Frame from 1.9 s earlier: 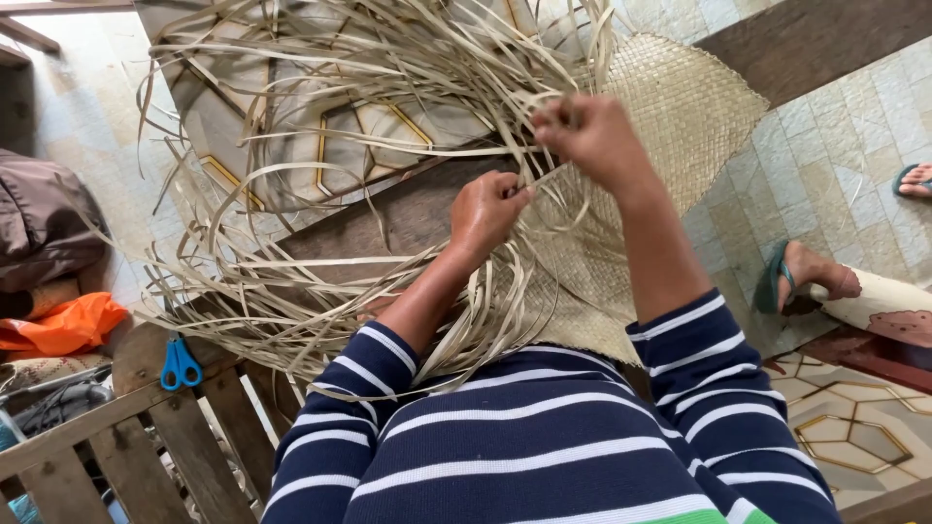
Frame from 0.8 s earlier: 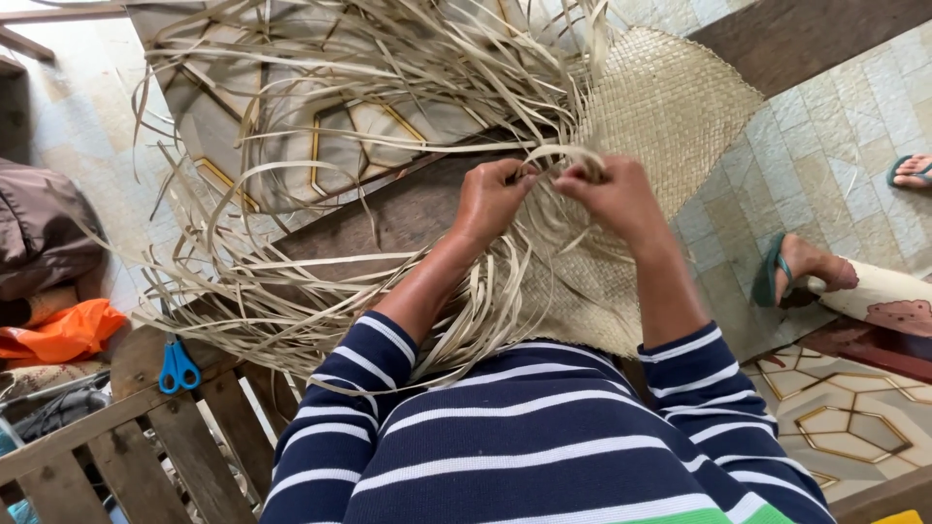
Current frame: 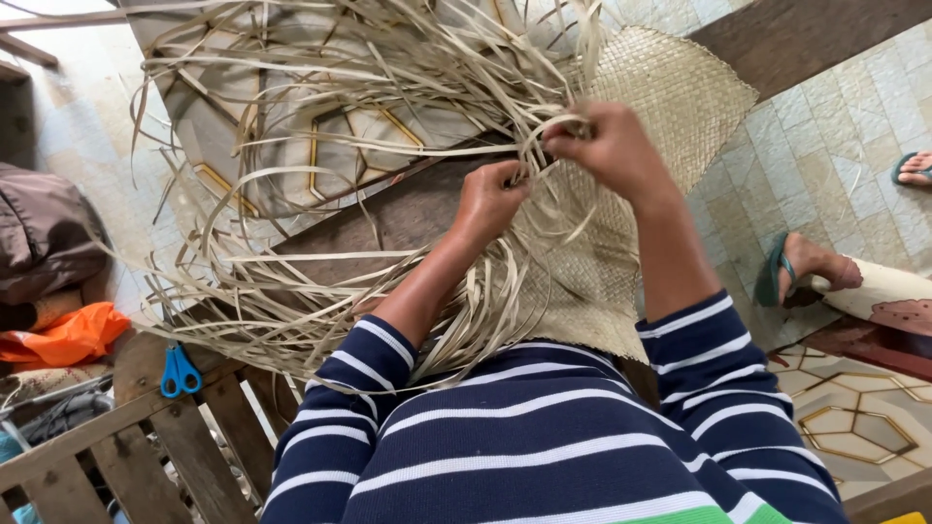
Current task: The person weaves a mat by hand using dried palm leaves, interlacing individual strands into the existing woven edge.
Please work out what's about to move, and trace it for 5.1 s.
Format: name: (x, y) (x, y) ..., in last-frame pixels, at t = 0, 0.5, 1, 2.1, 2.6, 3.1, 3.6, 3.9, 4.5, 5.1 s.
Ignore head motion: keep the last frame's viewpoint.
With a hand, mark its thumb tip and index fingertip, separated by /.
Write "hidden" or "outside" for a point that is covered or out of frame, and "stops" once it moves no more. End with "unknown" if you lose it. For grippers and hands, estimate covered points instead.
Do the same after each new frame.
left hand: (534, 185)/(536, 176) (536, 182)/(537, 180) (534, 177)/(538, 170) (536, 184)/(534, 180) (529, 173)/(534, 166) (540, 170)/(539, 150) (544, 187)/(545, 156) (546, 171)/(535, 142) (537, 168)/(532, 174) (541, 172)/(540, 147)
right hand: (547, 150)/(550, 143) (545, 156)/(556, 142) (580, 181)/(598, 166) (535, 174)/(550, 165) (553, 200)/(564, 202) (552, 199)/(568, 194) (554, 168)/(558, 172) (561, 155)/(573, 142) (565, 186)/(577, 177) (552, 226)/(549, 194)

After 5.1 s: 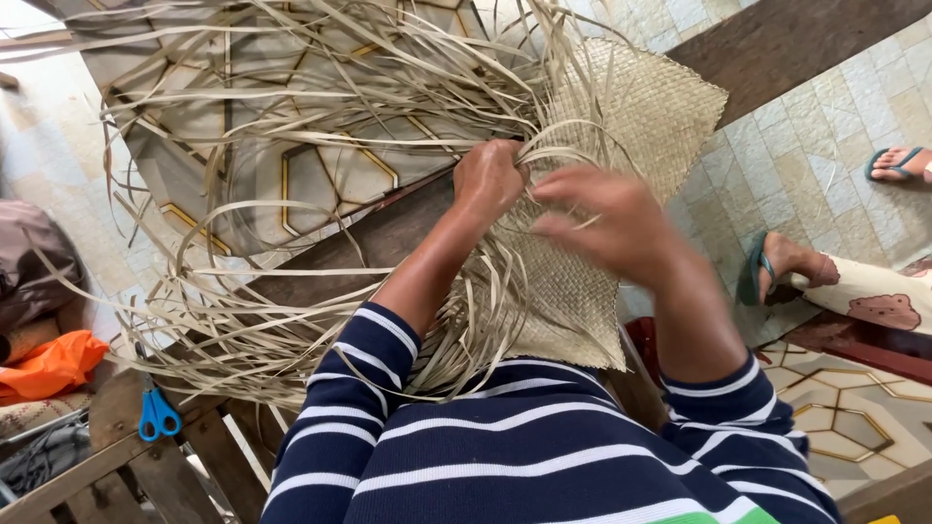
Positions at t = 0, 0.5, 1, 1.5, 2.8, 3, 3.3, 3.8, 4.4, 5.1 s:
left hand: (525, 171)/(522, 146) (456, 81)/(469, 84) (434, 137)/(437, 131) (487, 184)/(487, 185) (502, 183)/(497, 193) (504, 190)/(499, 196) (532, 192)/(541, 184) (506, 76)/(500, 55) (510, 187)/(533, 178) outside
right hand: (537, 230)/(532, 197) (564, 276)/(576, 302) (615, 246)/(606, 224) (510, 175)/(490, 122) (549, 143)/(544, 149) (557, 154)/(562, 160) (533, 134)/(540, 133) (530, 149)/(529, 144) stops

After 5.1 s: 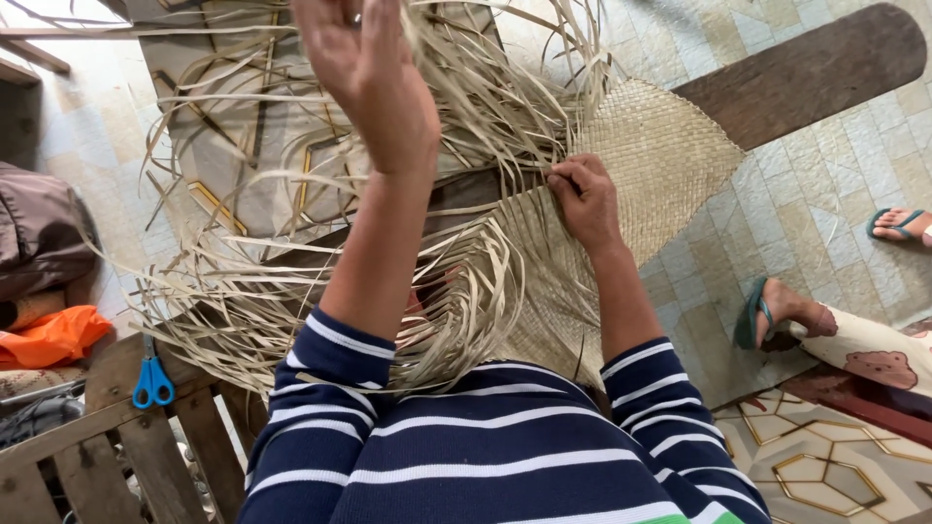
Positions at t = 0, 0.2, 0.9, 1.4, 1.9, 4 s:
left hand: outside (524, 90)/(542, 67) (327, 137)/(327, 144) (84, 140)/(74, 113) (512, 149)/(497, 167) unknown
right hand: (553, 177)/(554, 172) (546, 182)/(552, 176) (539, 183)/(540, 182) (533, 198)/(537, 190) (531, 201)/(530, 199) (531, 196)/(532, 189)

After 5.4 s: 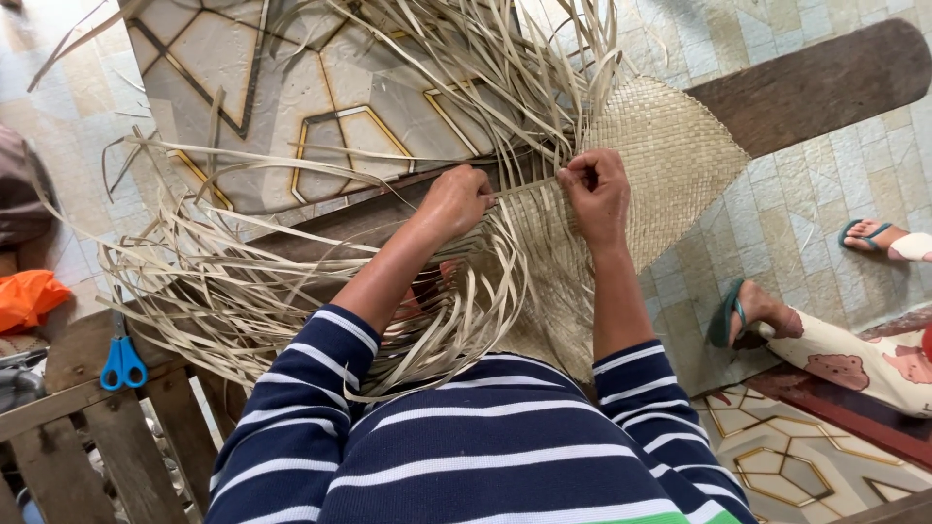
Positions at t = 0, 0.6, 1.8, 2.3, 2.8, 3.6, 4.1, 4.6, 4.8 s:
left hand: (492, 197)/(487, 196) (483, 198)/(475, 200) (505, 194)/(509, 193) (501, 201)/(509, 202) (508, 195)/(512, 195) (518, 204)/(517, 202) stops
right hand: (562, 171)/(572, 168) (564, 183)/(564, 177) (517, 174)/(521, 174) (516, 223)/(521, 223) (599, 186)/(608, 194) (560, 199)/(561, 203) (531, 213)/(536, 219) (520, 212)/(535, 225) (520, 213)/(533, 223)

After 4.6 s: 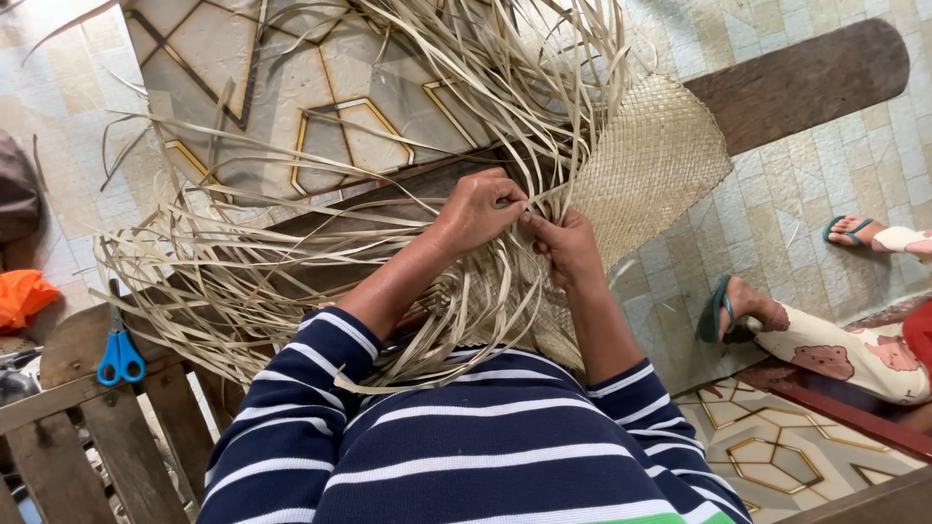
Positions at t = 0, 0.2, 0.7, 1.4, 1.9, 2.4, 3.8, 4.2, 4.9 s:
left hand: (522, 201)/(526, 210) (522, 204)/(525, 208) (526, 207)/(519, 201) (521, 193)/(518, 196) (519, 195)/(513, 195) (514, 189)/(512, 191) (514, 191)/(522, 188) (523, 190)/(516, 197) (523, 180)/(505, 196)
right hand: (522, 213)/(537, 227) (522, 214)/(535, 225) (523, 218)/(531, 223) (533, 213)/(535, 216) (546, 154)/(553, 150) (558, 201)/(563, 199) (554, 178)/(548, 177) (576, 136)/(574, 122) (544, 209)/(548, 211)

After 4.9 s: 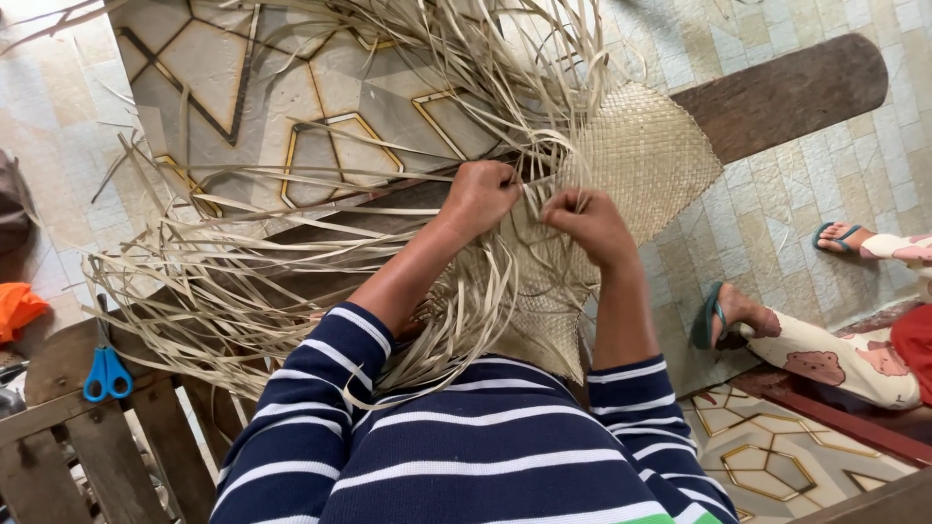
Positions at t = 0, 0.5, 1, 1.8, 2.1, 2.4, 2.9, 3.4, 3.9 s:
woven palm leaf mat with loose strands: (574, 220) (571, 219) (558, 221) (558, 242) (560, 237) (561, 237) (564, 230) (570, 233) (572, 233)
left hand: (519, 184)/(501, 200) (522, 178)/(521, 184) (495, 191)/(499, 192) (509, 202)/(497, 224) (513, 201)/(499, 217) (518, 196)/(518, 206) (524, 203)/(527, 204) (527, 201)/(525, 207) (535, 201)/(535, 195)
right hand: (540, 212)/(545, 215) (571, 202)/(584, 189) (503, 215)/(504, 219) (511, 185)/(524, 188) (519, 235)/(532, 234) (524, 231)/(540, 231) (522, 217)/(528, 218) (535, 186)/(549, 181) (538, 223)/(542, 230)

